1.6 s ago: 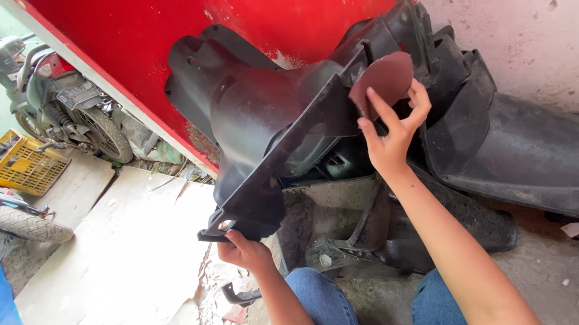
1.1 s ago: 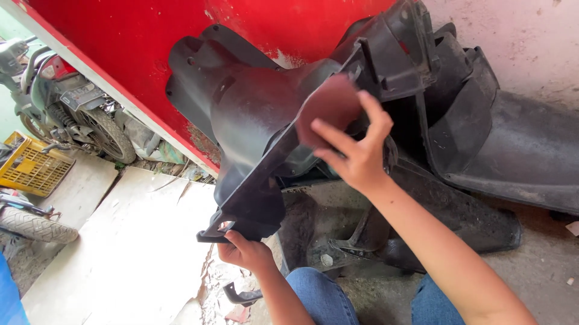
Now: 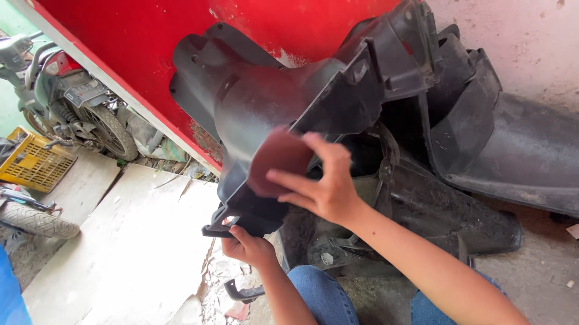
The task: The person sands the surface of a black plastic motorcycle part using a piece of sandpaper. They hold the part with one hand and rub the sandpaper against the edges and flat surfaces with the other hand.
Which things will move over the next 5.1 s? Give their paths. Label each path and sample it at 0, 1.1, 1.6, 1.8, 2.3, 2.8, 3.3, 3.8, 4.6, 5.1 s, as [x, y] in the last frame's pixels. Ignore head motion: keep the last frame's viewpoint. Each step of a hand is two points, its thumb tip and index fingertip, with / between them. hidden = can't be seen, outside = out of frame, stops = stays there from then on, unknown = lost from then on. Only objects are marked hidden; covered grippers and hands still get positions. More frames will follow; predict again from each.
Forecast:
reddish-brown sandpaper: [279, 162] [324, 131] [321, 128] [337, 126] [360, 121] [341, 128] [343, 129] [349, 124] [381, 101] [387, 94]
right hand: [285, 188]/[281, 165] [325, 162]/[328, 142] [315, 162]/[318, 139] [330, 155]/[338, 132] [346, 152]/[355, 132] [330, 156]/[337, 139] [334, 155]/[340, 139] [344, 146]/[351, 132] [361, 133]/[375, 115] [376, 119]/[389, 101]

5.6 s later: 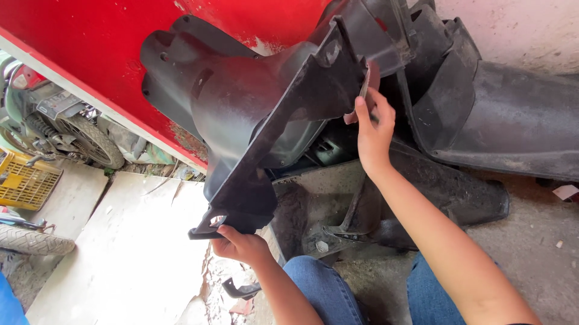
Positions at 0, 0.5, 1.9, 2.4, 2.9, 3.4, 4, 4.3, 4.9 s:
reddish-brown sandpaper: [366, 90] [366, 82] [330, 112] [340, 87] [329, 66] [292, 91] [246, 175] [244, 184] [274, 137]
left hand: [220, 230]/[227, 218] [220, 230]/[227, 218] [222, 229]/[231, 220] [224, 228]/[235, 220] [225, 228]/[235, 219] [213, 245]/[221, 218] [220, 237]/[232, 213] [234, 226]/[248, 202] [237, 214]/[250, 196]
right hand: [358, 101]/[361, 90] [369, 85]/[364, 78] [316, 143]/[332, 118] [323, 127]/[337, 101] [305, 119]/[316, 87] [281, 146]/[288, 111] [253, 213]/[242, 188] [255, 208]/[252, 175] [262, 193]/[265, 162]

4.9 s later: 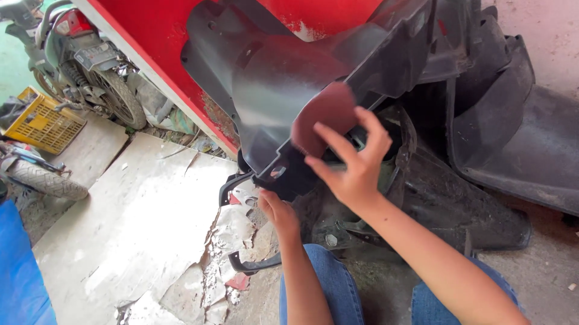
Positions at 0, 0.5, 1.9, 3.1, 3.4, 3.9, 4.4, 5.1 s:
reddish-brown sandpaper: [325, 118] [292, 162] [313, 141] [290, 141] [277, 152] [325, 121] [332, 123] [308, 181]
left hand: [262, 190]/[276, 176] [273, 188]/[276, 174] [306, 184]/[310, 170] [283, 188]/[289, 179] [283, 188]/[293, 183] [284, 187]/[291, 176] [284, 187]/[286, 176] [288, 186]/[294, 177]
right hand: [301, 171]/[311, 141] [289, 191]/[297, 161] [304, 171]/[310, 148] [288, 180]/[292, 148] [281, 186]/[282, 153] [308, 167]/[315, 139] [314, 170]/[323, 142] [301, 210]/[303, 185]

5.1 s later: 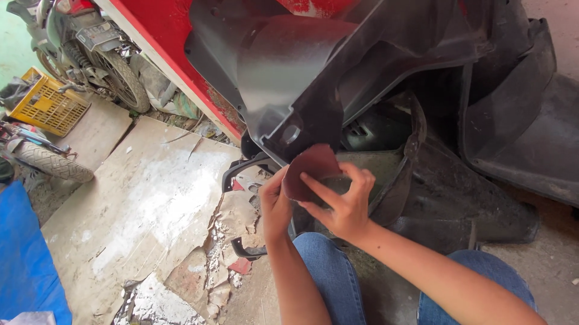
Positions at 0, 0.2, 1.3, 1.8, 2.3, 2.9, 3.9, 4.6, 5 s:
reddish-brown sandpaper: [311, 172] [311, 172] [351, 106] [363, 108] [329, 140] [319, 170] [316, 154] [325, 123] [328, 108]
right hand: [303, 201]/[305, 175] [304, 201]/[305, 177] [342, 141]/[345, 116] [357, 134]/[357, 119] [326, 170]/[329, 145] [320, 191]/[326, 164] [313, 178]/[320, 150] [317, 159]/[323, 129] [309, 159]/[315, 129]

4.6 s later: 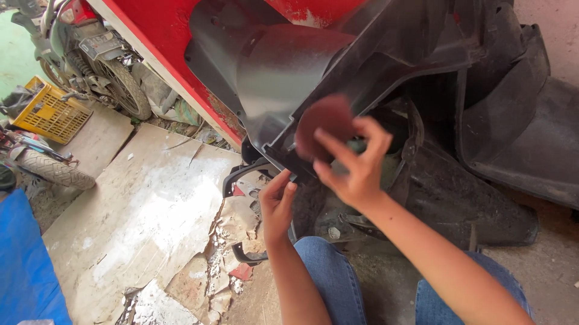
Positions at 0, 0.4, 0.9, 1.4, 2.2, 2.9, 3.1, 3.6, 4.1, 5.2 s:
black plastic motorcycle panel: [300, 70] [300, 74] [300, 71] [302, 74] [295, 83] [296, 79] stops
reddish-brown sandpaper: [325, 127] [327, 112] [290, 150] [357, 77] [314, 146] [320, 136] [290, 165] [334, 122] [326, 138] [327, 137]
left hand: [294, 184]/[290, 170] [295, 185]/[292, 171] [293, 185]/[293, 182] [292, 193]/[290, 179] [300, 199]/[302, 186] [300, 197]/[300, 185] [299, 197]/[297, 187] [300, 198]/[300, 185] [303, 197]/[303, 183] [304, 194]/[303, 180]
right hand: [317, 163]/[323, 133] [310, 162]/[316, 133] [294, 173]/[296, 142] [335, 134]/[339, 105] [291, 178]/[297, 138] [313, 154]/[307, 138] [296, 171]/[291, 156] [332, 136]/[326, 124] [314, 154]/[307, 144] [315, 152]/[310, 142]

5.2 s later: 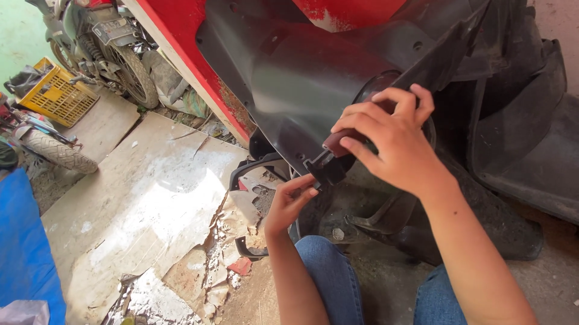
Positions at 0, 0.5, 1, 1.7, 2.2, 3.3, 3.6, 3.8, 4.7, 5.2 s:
black plastic motorcycle panel: [314, 74] [312, 75] [309, 79] [308, 82] [306, 87] stops
reddish-brown sandpaper: [351, 135] [366, 112] [369, 122] [359, 121] [378, 115] [367, 132] stops
left hand: [315, 192]/[315, 177] [313, 193]/[314, 179] [316, 190]/[314, 176] [311, 186]/[313, 178] [296, 203]/[300, 191] [284, 211]/[293, 199] stops
right hand: [337, 149]/[333, 138] [336, 149]/[331, 137] [339, 155]/[334, 146] [351, 146]/[352, 124] [363, 138]/[368, 121] [393, 117]/[400, 117] [385, 114]/[388, 111] [378, 112]/[380, 111] [347, 149]/[367, 105] [340, 153]/[370, 102]

